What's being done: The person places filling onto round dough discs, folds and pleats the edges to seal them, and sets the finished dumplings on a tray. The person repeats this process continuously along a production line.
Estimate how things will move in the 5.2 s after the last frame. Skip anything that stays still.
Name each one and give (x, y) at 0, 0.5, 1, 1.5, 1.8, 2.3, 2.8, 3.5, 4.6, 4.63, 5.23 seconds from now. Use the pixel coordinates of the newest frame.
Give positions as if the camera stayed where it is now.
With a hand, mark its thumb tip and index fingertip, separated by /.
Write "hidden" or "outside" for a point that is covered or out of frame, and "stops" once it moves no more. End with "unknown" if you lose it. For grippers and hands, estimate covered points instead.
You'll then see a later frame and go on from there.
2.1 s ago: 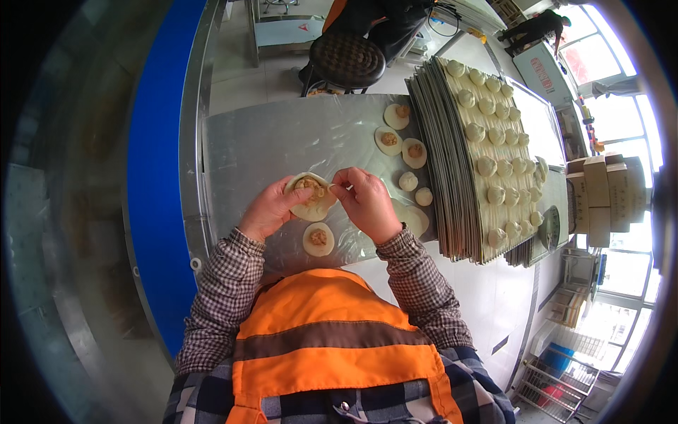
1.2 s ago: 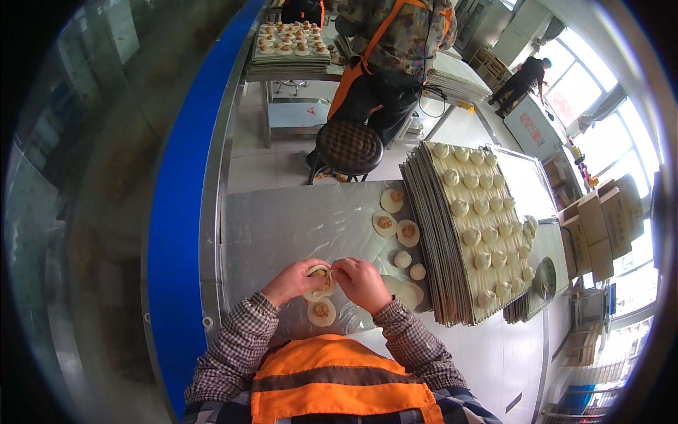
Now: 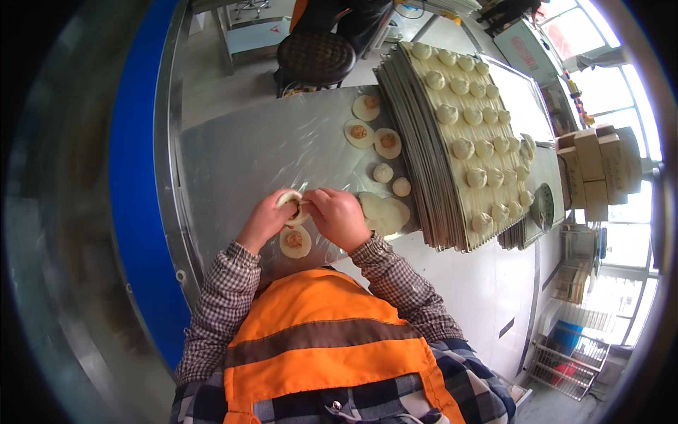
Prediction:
dough wrapper with filling, pleated into a bun: (293, 207) (297, 207) (288, 203) (289, 209) (291, 209) (294, 211) (297, 211) (346, 189) hidden hidden (360, 168)
dough wrapper with filling, pleated into a bun: (359, 132) (359, 132) (359, 132) (359, 132) (359, 132) (359, 132) (359, 132) (359, 132) (332, 158) (325, 163) (257, 219)
left hand: (294, 205)/(299, 199) (298, 200)/(308, 195) (266, 180)/(293, 195) (275, 183)/(298, 196) (278, 188)/(296, 198) (291, 185)/(305, 201) (285, 176)/(304, 196) (337, 163)/(354, 179) (326, 164)/(333, 151) (321, 170)/(327, 154) (271, 225)/(275, 204)
right hand: (309, 205)/(307, 194) (310, 206)/(312, 199) (301, 207)/(303, 200) (303, 211)/(302, 200) (305, 209)/(307, 200) (308, 214)/(310, 204) (306, 220)/(305, 208) (350, 203)/(355, 177) (354, 148)/(351, 143) (346, 151)/(344, 147) (272, 202)/(274, 195)

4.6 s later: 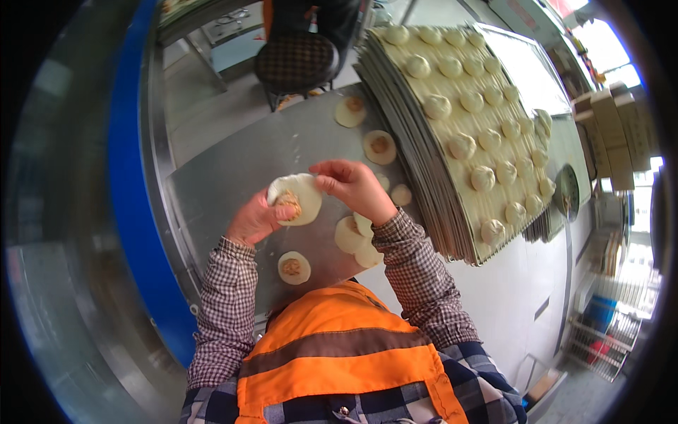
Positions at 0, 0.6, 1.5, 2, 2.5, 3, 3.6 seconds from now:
dough wrapper with filling, pleated into a bun: (295, 199) (236, 269) (234, 269) (243, 270) (246, 265) (240, 258) (244, 255)
left hand: (290, 208)/(302, 183) (251, 272)/(255, 247) (235, 255)/(245, 236) (251, 256)/(259, 238) (256, 257)/(259, 238) (249, 253)/(251, 237) (248, 244)/(259, 235)
right hand: (319, 179)/(317, 173) (247, 250)/(247, 243) (250, 256)/(249, 246) (256, 259)/(253, 249) (258, 255)/(256, 247) (250, 255)/(251, 246) (256, 252)/(254, 244)

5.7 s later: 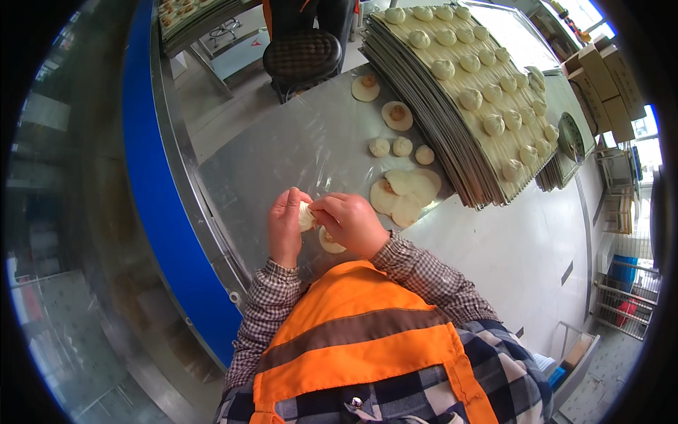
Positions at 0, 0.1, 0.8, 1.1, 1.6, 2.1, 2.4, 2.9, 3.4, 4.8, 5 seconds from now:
dough wrapper with filling, pleated into a bun: (305, 216) (304, 216) (371, 173) (393, 168) (409, 138) (402, 130) stops
dough wrapper with filling, pleated into a bun: (397, 116) (397, 116) (397, 116) (397, 116) (391, 124) (350, 120) (317, 164) (277, 225) (281, 242) (283, 234) (282, 230)
left hand: (292, 191)/(307, 198) (291, 188)/(308, 200) (369, 142)/(380, 152) (377, 126)/(368, 128) (393, 126)/(379, 116) (345, 120)/(344, 113) (318, 166)/(312, 149) (285, 232)/(276, 206) (286, 244)/(289, 228) (279, 235)/(279, 217) (273, 229)/(279, 219)
right hand: (318, 218)/(317, 207) (317, 219)/(316, 207) (384, 183)/(389, 155) (396, 176)/(400, 158) (412, 144)/(417, 130) (397, 130)/(399, 118) (337, 155)/(336, 149) (288, 212)/(285, 202) (286, 229)/(282, 219) stops

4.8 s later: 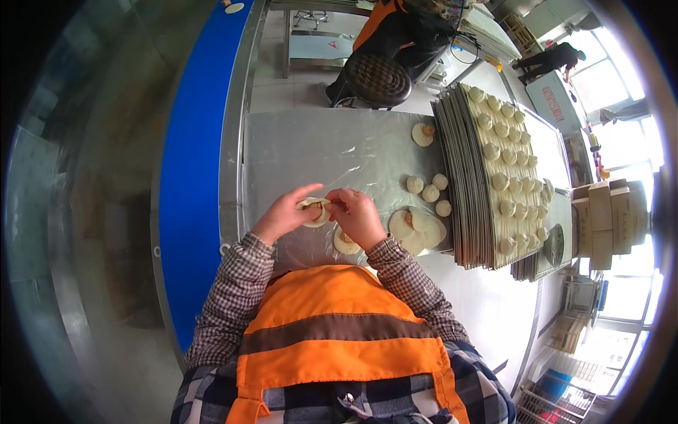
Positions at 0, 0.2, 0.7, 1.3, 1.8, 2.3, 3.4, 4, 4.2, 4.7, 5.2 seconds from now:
dough wrapper with filling, pleated into a bun: (314, 212) (316, 207) (340, 206) (370, 206) (389, 209) (394, 212) hidden (401, 185) stops
round dough disc: (234, 7) (234, 7) (234, 7) (234, 7) (234, 7) (234, 7) (150, 252) (264, 177) (305, 155) (384, 120) (400, 130)
round dough disc: outside outside outside outside outside outside outside (227, 82) (227, 184) (430, 135) (426, 140)
lump of meat filling: (226, 3) (226, 3) (226, 3) (226, 3) (226, 3) (226, 3) (150, 259) (265, 179) (306, 157) (384, 120) (400, 128)
lump of meat filling: outside outside outside outside outside outside (174, 177) (300, 145) (346, 138) (439, 132) (445, 133)
left hand: (318, 209)/(321, 195) (317, 201)/(323, 196) (337, 190)/(347, 193) (367, 179)/(377, 197) (392, 193)/(390, 203) (386, 190)/(395, 204) (211, 286)/(200, 279) (191, 295)/(185, 294) (186, 299)/(181, 298) (362, 131)/(363, 127) (385, 139)/(389, 133)
right hand: (329, 207)/(329, 201) (332, 206)/(331, 201) (350, 203)/(351, 201) (378, 207)/(379, 201) (398, 209)/(400, 202) (402, 216)/(401, 197) (193, 188)/(194, 185) (193, 299)/(190, 289) (187, 266)/(187, 252) (419, 142)/(421, 143) (419, 152)/(423, 146)

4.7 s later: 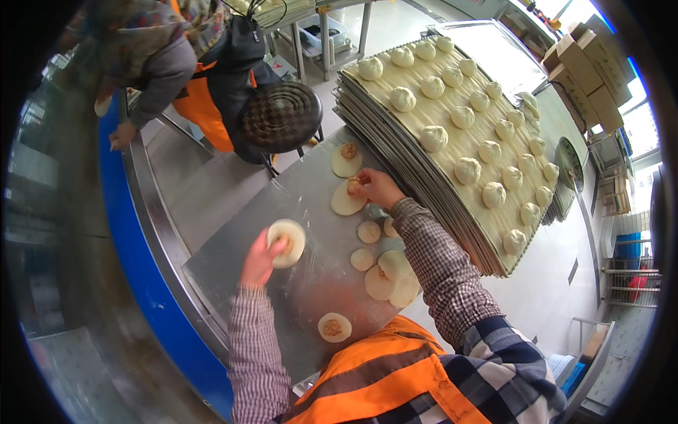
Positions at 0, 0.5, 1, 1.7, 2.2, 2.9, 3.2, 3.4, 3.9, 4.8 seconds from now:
round dough disc: (285, 243) (318, 199) (310, 194) stops
lump of meat filling: (284, 244) (317, 198) (310, 192) stops
left hand: (283, 241)/(283, 228) (317, 205)/(317, 192) (303, 221)/(290, 206) (259, 347)/(257, 341) (276, 353)/(274, 348) (208, 325)/(208, 319) (185, 300)/(186, 295) (177, 297)/(179, 292) (181, 301)/(182, 297) (180, 311)/(180, 307)
right hand: (348, 192)/(353, 185) (358, 197)/(357, 185) (362, 197)/(360, 182) (358, 190)/(363, 177) (360, 186)/(369, 175) (258, 232)/(253, 221) (246, 248)/(244, 234) (246, 244)/(249, 235) (253, 261)/(254, 257) (258, 266)/(258, 256)

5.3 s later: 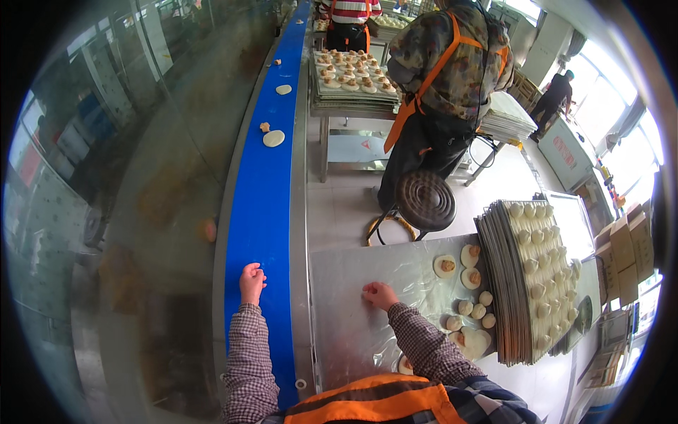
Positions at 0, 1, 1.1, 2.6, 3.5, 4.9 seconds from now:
round dough disc: (273, 138) (273, 138) (273, 138) hidden (237, 413) (392, 374)
lump of meat filling: (265, 126) (265, 126) (265, 126) hidden (228, 415) (394, 377)
round dough disc: (283, 89) (283, 89) (283, 89) (283, 89) (283, 89) (395, 317)
lump of meat filling: (278, 61) (278, 61) (278, 61) (278, 61) (192, 327) (473, 317)
left hand: (260, 269)/(259, 265) (258, 210)/(242, 203) (258, 213)/(242, 206) (278, 390)/(264, 385) outside/(248, 416) (290, 385)/(284, 374)
right hand: (364, 296)/(364, 291) (371, 296)/(372, 292) (371, 297)/(372, 294) (265, 185)/(272, 171) (237, 307)/(233, 301) (367, 329)/(369, 317)

